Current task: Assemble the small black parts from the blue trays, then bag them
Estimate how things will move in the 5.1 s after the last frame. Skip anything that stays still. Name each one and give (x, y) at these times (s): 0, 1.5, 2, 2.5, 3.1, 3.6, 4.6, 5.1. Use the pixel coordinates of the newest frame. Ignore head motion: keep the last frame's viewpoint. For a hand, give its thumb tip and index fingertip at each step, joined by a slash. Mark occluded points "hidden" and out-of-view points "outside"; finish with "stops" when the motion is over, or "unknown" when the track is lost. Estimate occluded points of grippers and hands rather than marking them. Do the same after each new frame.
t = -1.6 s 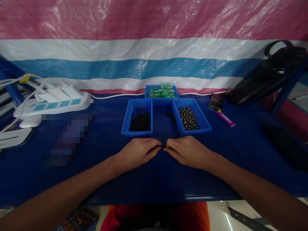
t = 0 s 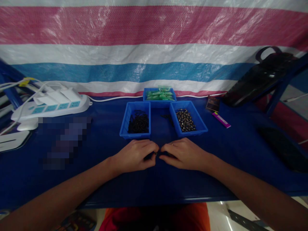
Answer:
small black part: (158, 154) (161, 147) (160, 148) (160, 150) (160, 149) stops
left hand: (154, 155)/(157, 155) (157, 149)/(157, 148) (158, 151)/(158, 149) (160, 154)/(159, 153) (158, 152)/(155, 153) (158, 149)/(159, 147) (157, 149)/(158, 147) (157, 151)/(158, 150)
right hand: (162, 158)/(165, 155) (165, 150)/(164, 147) (163, 151)/(162, 149) (163, 151)/(162, 152) (165, 152)/(157, 152) (164, 150)/(166, 150) (163, 149)/(166, 149) (165, 148)/(170, 150)

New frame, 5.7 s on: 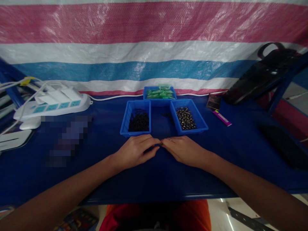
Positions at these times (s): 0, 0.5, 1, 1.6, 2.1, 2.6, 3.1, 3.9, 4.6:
left hand: (157, 148)/(161, 144) (156, 148)/(158, 146) (156, 150)/(158, 148) (159, 153)/(160, 150) (159, 152)/(159, 152) (159, 152)/(160, 147) (156, 150)/(158, 149) (157, 151)/(162, 147) (137, 124)/(138, 122)
right hand: (164, 148)/(163, 149) (163, 149)/(167, 151) (164, 149)/(167, 151) (163, 149)/(165, 151) (164, 149)/(167, 152) (164, 149)/(165, 150) (164, 149)/(167, 151) (162, 149)/(166, 153) (158, 141)/(166, 125)

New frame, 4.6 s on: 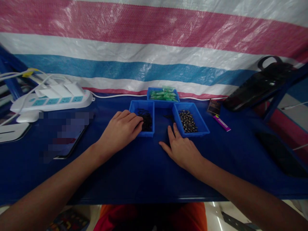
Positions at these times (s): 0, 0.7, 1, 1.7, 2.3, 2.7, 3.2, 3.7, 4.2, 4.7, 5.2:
left hand: (142, 124)/(142, 121) (156, 153)/(156, 151) (159, 152)/(156, 151) (158, 150)/(159, 148) (158, 149)/(158, 147) (160, 150)/(161, 146) (158, 152)/(159, 151) (159, 149)/(157, 150) (160, 153)/(161, 152) (159, 150)/(159, 149) (162, 152)/(162, 151)
right hand: (161, 142)/(169, 126) (165, 145)/(162, 135) (169, 146)/(164, 145) (164, 150)/(165, 149) (164, 149)/(166, 151) (165, 148)/(166, 150) (163, 154)/(166, 152) (166, 149)/(166, 149) (166, 152)/(168, 153) stops

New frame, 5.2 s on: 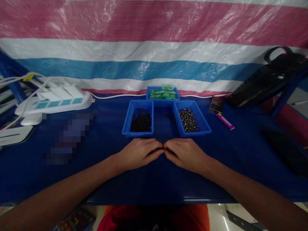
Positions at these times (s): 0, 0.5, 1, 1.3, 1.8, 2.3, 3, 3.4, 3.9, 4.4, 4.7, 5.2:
left hand: (161, 152)/(161, 151) (159, 151)/(158, 151) (158, 148)/(159, 145) (158, 147)/(158, 146) (158, 148)/(161, 144) (160, 154)/(161, 150) (157, 153)/(155, 156) (160, 154)/(164, 148) (159, 153)/(160, 151) (160, 152)/(160, 150) (158, 150)/(161, 147) (158, 149)/(158, 149)
right hand: (165, 151)/(167, 152) (164, 148)/(167, 145) (164, 149)/(166, 149) (164, 149)/(166, 149) (165, 146)/(163, 148) (164, 151)/(166, 154) (165, 152)/(169, 153) (164, 151)/(166, 153) (162, 154)/(166, 153) (163, 153)/(166, 154) (165, 150)/(167, 151) (164, 149)/(163, 147)

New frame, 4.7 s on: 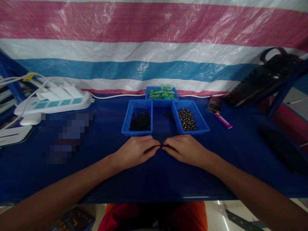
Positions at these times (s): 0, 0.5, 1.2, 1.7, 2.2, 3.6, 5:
left hand: (158, 148)/(161, 146) (158, 148)/(158, 148) (158, 147)/(158, 146) (159, 151)/(156, 152) (157, 149)/(155, 151) (158, 150)/(155, 149) (157, 152)/(160, 151)
right hand: (164, 149)/(167, 150) (164, 148)/(162, 146) (165, 149)/(165, 148) (165, 151)/(163, 150) (163, 147)/(163, 148) (163, 150)/(163, 150) (163, 153)/(162, 154)

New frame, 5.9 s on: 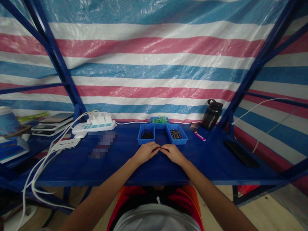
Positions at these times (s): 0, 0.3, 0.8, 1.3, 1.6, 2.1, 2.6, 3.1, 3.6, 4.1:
left hand: (159, 149)/(160, 149) (158, 150)/(158, 149) (158, 149)/(159, 148) (153, 142)/(154, 140) (144, 136)/(146, 131) (155, 151)/(157, 150) (156, 151)/(156, 151) (158, 149)/(157, 149) (158, 148)/(158, 148) (158, 146)/(157, 147)
right hand: (161, 150)/(160, 152) (161, 149)/(159, 151) (162, 147)/(160, 149) (161, 149)/(157, 145) (161, 141)/(161, 135) (161, 139)/(160, 137) (161, 149)/(158, 150) (162, 147)/(160, 148) stops

